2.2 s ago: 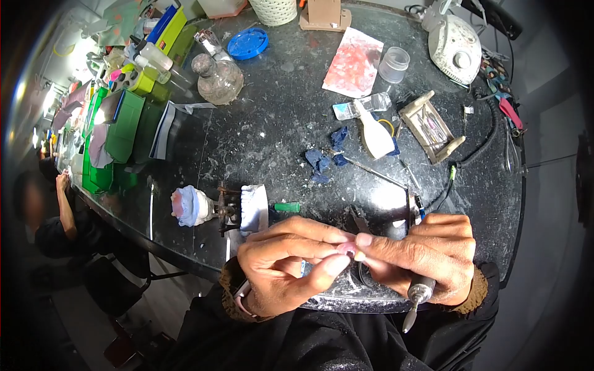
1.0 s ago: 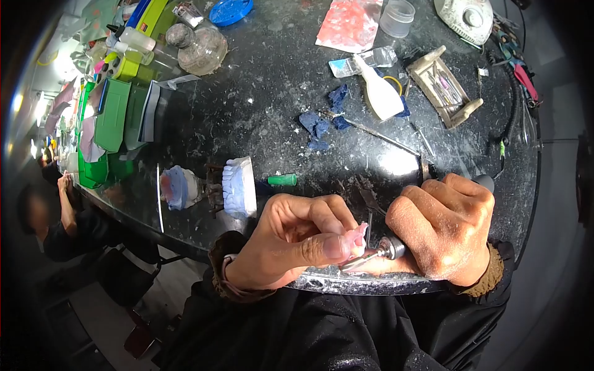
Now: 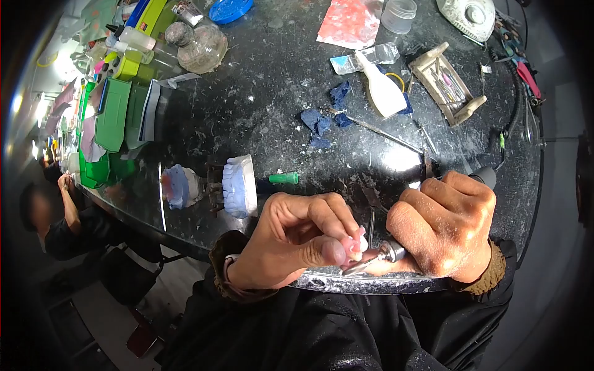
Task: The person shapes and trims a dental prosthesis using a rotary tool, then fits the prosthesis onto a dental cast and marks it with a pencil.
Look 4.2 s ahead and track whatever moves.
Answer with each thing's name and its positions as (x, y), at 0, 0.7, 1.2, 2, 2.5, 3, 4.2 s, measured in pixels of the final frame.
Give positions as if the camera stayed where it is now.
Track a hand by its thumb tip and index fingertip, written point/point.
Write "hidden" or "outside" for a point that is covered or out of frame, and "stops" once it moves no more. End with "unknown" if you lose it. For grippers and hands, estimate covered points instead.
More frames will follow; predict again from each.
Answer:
pink dental prosthesis: (354, 247) (350, 251) (343, 235) (356, 233) (364, 244) (370, 278) (358, 265)
rotary handpiece with metal bur: (393, 250) (396, 252) (399, 249) (427, 273) (459, 261) (458, 269) (408, 261)
left hand: (337, 265)/(337, 251) (337, 271)/(333, 255) (335, 253)/(323, 236) (344, 238)/(345, 219) (347, 253)/(354, 230) (332, 276)/(353, 265) (352, 286)/(329, 271)
right hand: (380, 243)/(409, 226) (385, 241)/(414, 228) (365, 246)/(403, 224) (406, 263)/(388, 239) (409, 259)/(399, 238) (404, 260)/(390, 257) (358, 271)/(436, 257)

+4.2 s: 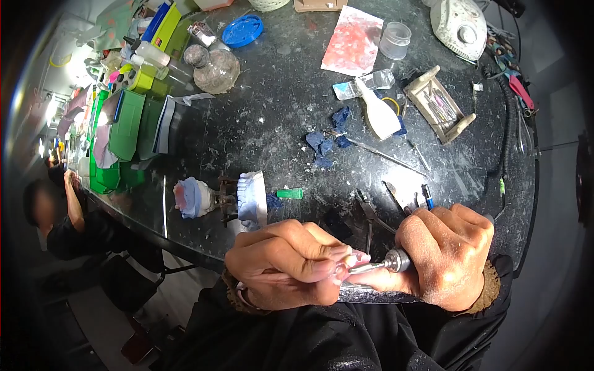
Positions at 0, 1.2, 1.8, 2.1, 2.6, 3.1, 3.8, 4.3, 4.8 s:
rotary handpiece with metal bur: (397, 261) (383, 269) (403, 251) (398, 250) (397, 253) (399, 254) (393, 258) (394, 264) (432, 265)
left hand: (348, 281)/(328, 266) (344, 270)/(318, 265) (340, 266)/(314, 253) (340, 269)/(321, 256) (341, 266)/(330, 253) (344, 265)/(337, 251) (346, 259)/(353, 237) (344, 266)/(353, 247) (344, 252)/(328, 249)
right hand: (354, 270)/(423, 257) (341, 278)/(401, 259) (356, 264)/(428, 243) (357, 259)/(423, 240) (359, 259)/(421, 242) (363, 260)/(420, 238) (364, 260)/(411, 241) (377, 249)/(414, 238) (372, 273)/(376, 244)

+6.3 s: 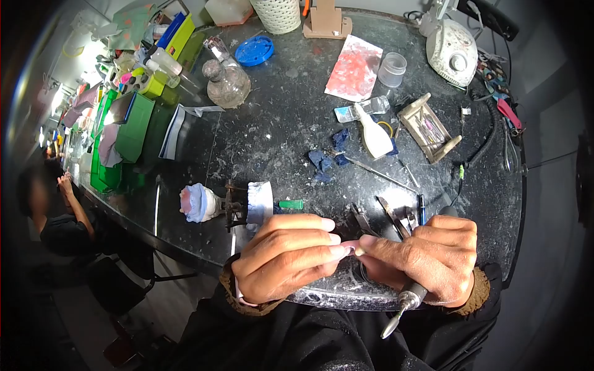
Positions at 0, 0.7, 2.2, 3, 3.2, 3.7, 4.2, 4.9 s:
pink dental prosthesis: (352, 248) (349, 279) (349, 254) (344, 255) (344, 247) (346, 248) (352, 257) (351, 256)
rotary handpiece with metal bur: (412, 295) (426, 285) (381, 261) (393, 281) (400, 294) (410, 278) (391, 259) (380, 264)
left hand: (340, 253)/(340, 245) (331, 285)/(366, 257) (337, 266)/(356, 235) (333, 270)/(347, 237) (333, 259)/(341, 227) (339, 266)/(339, 234) (342, 277)/(329, 268) (345, 268)/(330, 264)
right hand: (381, 257)/(376, 242) (381, 289)/(359, 262) (373, 255)/(399, 242) (377, 262)/(385, 250) (383, 272)/(362, 254) (367, 267)/(378, 246) (353, 278)/(401, 250) (345, 278)/(395, 255)

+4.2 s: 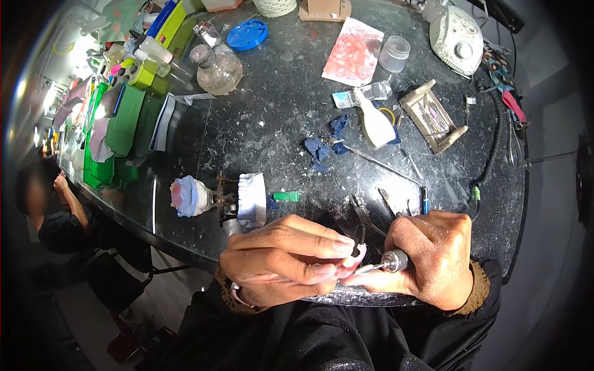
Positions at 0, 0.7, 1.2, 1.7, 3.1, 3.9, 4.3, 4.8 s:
pink dental prosthesis: (353, 260) (351, 259) (350, 258) (351, 261) (355, 263) (350, 270) (342, 276) (340, 276)
rotary handpiece with metal bur: (394, 261) (383, 265) (383, 266) (382, 270) (419, 282) (413, 293) (386, 274) (379, 279)
left hand: (341, 280)/(327, 274) (344, 270)/(329, 268) (342, 270)/(326, 269) (340, 273)/(326, 270) (337, 269)/(340, 248) (348, 279)/(320, 269) (342, 285)/(319, 280) (340, 293)/(323, 284)
right hand: (354, 281)/(405, 251) (345, 280)/(398, 256) (343, 284)/(401, 256) (349, 275)/(405, 259) (358, 280)/(363, 244) (381, 284)/(362, 240) (341, 307)/(391, 265) (334, 306)/(390, 269)

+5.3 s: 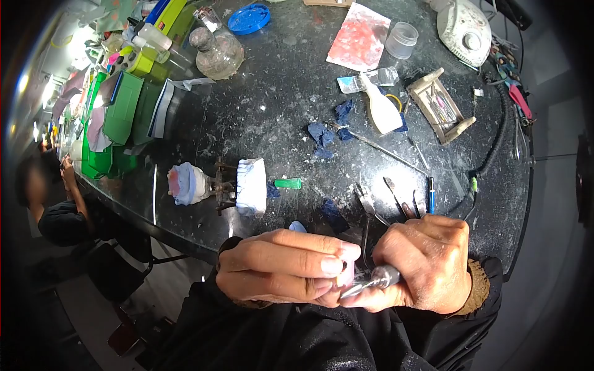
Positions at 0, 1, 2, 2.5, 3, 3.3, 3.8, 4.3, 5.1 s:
pink dental prosthesis: (345, 275) (343, 285) (362, 274) (356, 268) (363, 270) (359, 286) (354, 251) (353, 238) (355, 245)
rotary handpiece with metal bur: (385, 276) (385, 282) (437, 277) (439, 281) (444, 268) (424, 273) (402, 253) (391, 246) (388, 255)
left hand: (347, 291)/(328, 281) (350, 295)/(327, 296) (348, 289)/(343, 297) (354, 283)/(331, 266) (351, 274)/(350, 268) (348, 283)/(366, 262) (339, 260)/(362, 224) (340, 252)/(356, 217) (343, 258)/(357, 224)
right hand: (337, 301)/(391, 262) (345, 302)/(390, 265) (364, 298)/(371, 268) (365, 287)/(372, 259) (381, 274)/(373, 257) (392, 283)/(380, 270) (365, 258)/(418, 235) (360, 247)/(408, 232) (365, 250)/(404, 231)

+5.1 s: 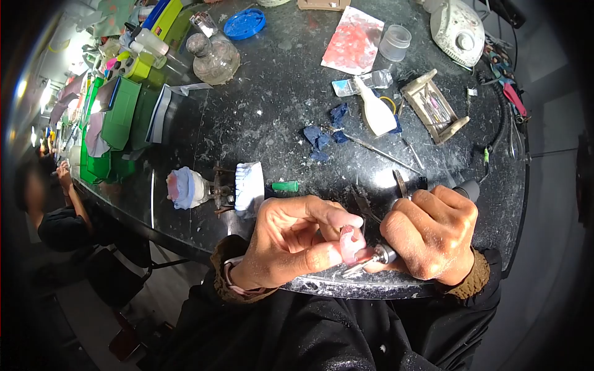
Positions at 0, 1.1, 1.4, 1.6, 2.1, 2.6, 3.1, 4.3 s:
rotary handpiece with metal bur: (384, 253) (384, 247) (387, 237) (384, 245) (387, 248) (390, 233) (389, 233) (398, 254)
left hand: (339, 257)/(352, 224) (331, 252)/(351, 214) (330, 249)/(351, 216) (333, 251)/(350, 218) (335, 255)/(352, 225) (336, 251)/(347, 218) (336, 247)/(346, 220) (339, 243)/(355, 209)
right hand: (362, 249)/(399, 230) (366, 240)/(403, 228) (376, 230)/(404, 222) (392, 233)/(407, 226) (383, 232)/(410, 226) (365, 229)/(408, 216) (390, 223)/(410, 218) (365, 247)/(398, 224)

